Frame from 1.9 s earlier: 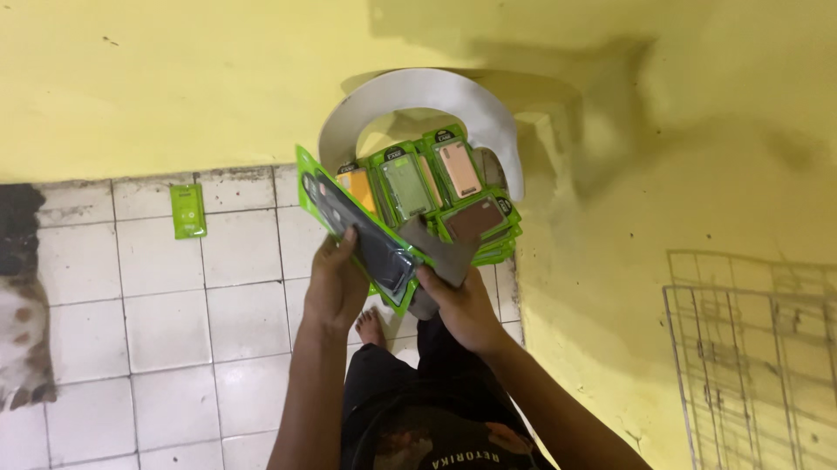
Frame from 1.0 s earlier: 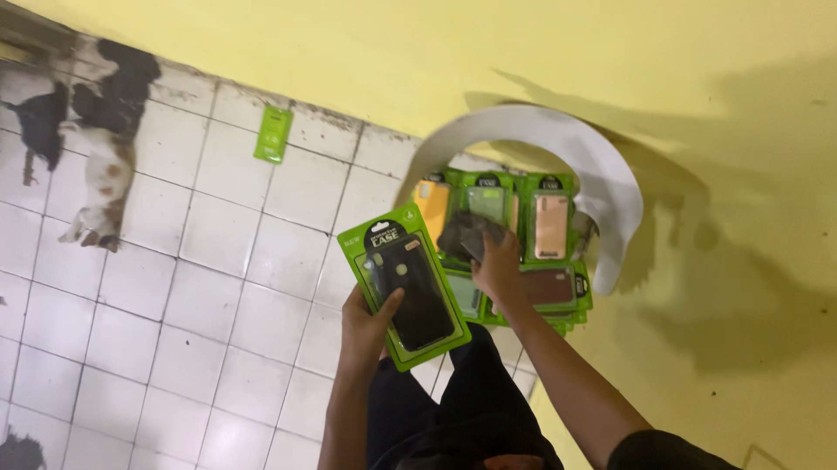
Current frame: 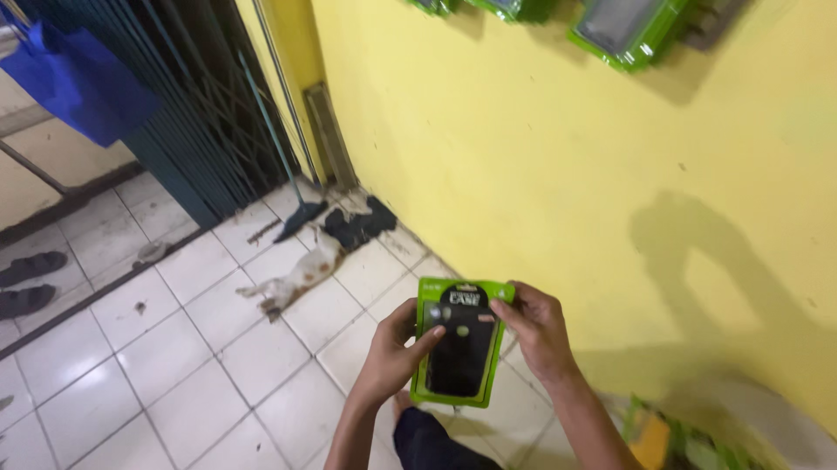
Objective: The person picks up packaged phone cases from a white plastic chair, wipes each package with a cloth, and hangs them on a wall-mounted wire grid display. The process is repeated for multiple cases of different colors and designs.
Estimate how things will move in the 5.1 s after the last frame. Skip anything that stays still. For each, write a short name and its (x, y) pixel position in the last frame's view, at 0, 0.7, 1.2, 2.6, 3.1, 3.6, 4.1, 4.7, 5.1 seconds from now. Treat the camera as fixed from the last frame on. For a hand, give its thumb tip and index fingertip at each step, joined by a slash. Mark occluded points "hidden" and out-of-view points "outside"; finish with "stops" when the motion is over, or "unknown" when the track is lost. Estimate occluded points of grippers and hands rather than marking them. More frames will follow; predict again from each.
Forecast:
black phone case in green package: (459, 342) (462, 112) outside outside hidden hidden hidden hidden hidden
dark gray cloth: (689, 456) (689, 456) (689, 456) (689, 456) (689, 456) (689, 456) (689, 456) outside outside
left hand: (443, 326)/(441, 304) (442, 18)/(444, 30) outside (446, 51)/(475, 58) (444, 359)/(455, 375) outside outside outside outside
right hand: (494, 303)/(488, 301) (534, 88)/(534, 71) outside (539, 167)/(523, 150) outside outside outside outside outside

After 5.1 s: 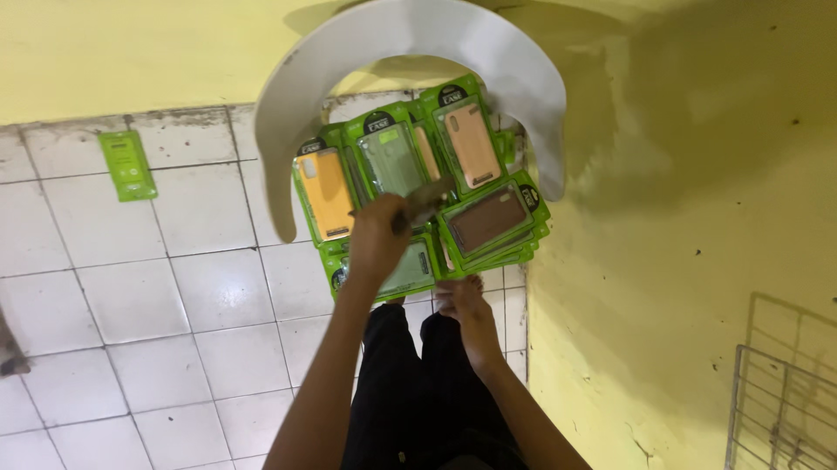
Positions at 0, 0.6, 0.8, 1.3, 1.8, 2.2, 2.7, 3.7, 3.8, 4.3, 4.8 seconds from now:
dark gray cloth: (424, 204) (519, 304) (540, 336) outside hidden hidden hidden hidden hidden hidden hidden
pale green phone case in green package: (395, 268) (395, 268) (385, 249) (424, 330) (410, 414) (395, 349) outside outside outside outside (284, 445)
left hand: (407, 226)/(405, 212) (411, 288)/(395, 228) (414, 281)/(394, 223) (406, 343)/(448, 319) outside/(405, 460) (311, 407)/(364, 380) outside outside outside outside outside
right hand: (460, 283)/(438, 284) (548, 274)/(527, 260) (564, 303)/(537, 290) (620, 378)/(631, 322) outside outside outside outside outside outside outside

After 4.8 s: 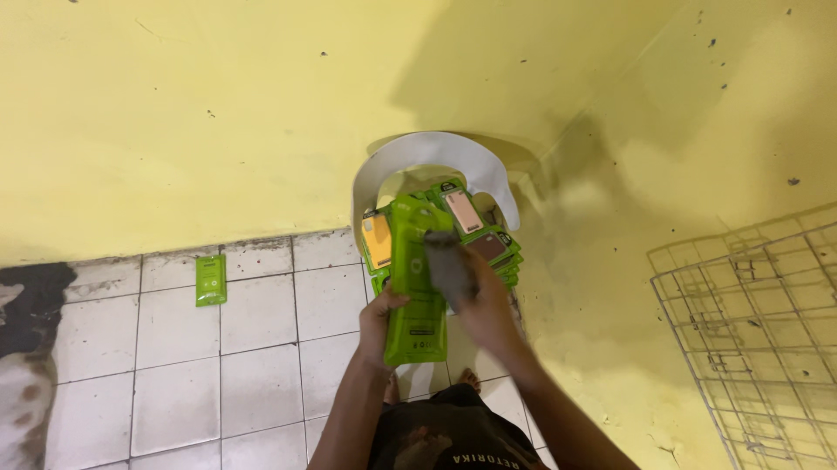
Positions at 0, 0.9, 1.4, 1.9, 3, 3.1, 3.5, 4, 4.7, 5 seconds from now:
dark gray cloth: (449, 268) (407, 311) (456, 239) (422, 249) (377, 287) (377, 287) hidden hidden hidden hidden
pale green phone case in green package: (417, 281) (356, 235) (381, 291) (388, 317) (195, 370) (154, 390) outside outside hidden hidden
left hand: (402, 299)/(419, 271) (325, 228)/(352, 206) (356, 277)/(375, 271) (362, 308)/(385, 309) (114, 409)/(58, 397) (57, 434)/(60, 423) outside outside unknown
right hand: (451, 285)/(456, 249) (415, 342)/(392, 308) (459, 252)/(462, 246) (430, 269)/(428, 243) (199, 322)/(185, 330) (160, 346)/(146, 353) outside outside unknown

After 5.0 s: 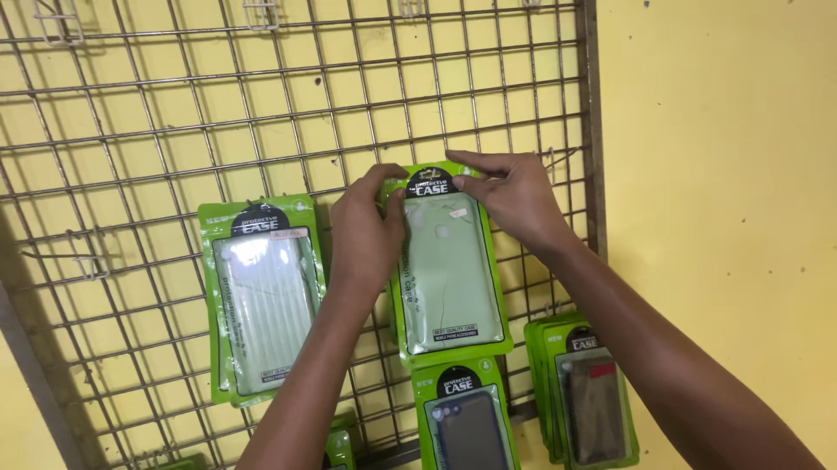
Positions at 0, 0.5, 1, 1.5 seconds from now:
pale green phone case in green package: (445, 264) (441, 273) (424, 270) (425, 313)
left hand: (401, 189)/(400, 172) (410, 219)/(407, 202) (413, 257)/(391, 227) outside
right hand: (456, 182)/(451, 150) (450, 213)/(448, 186) (465, 243)/(471, 201) outside

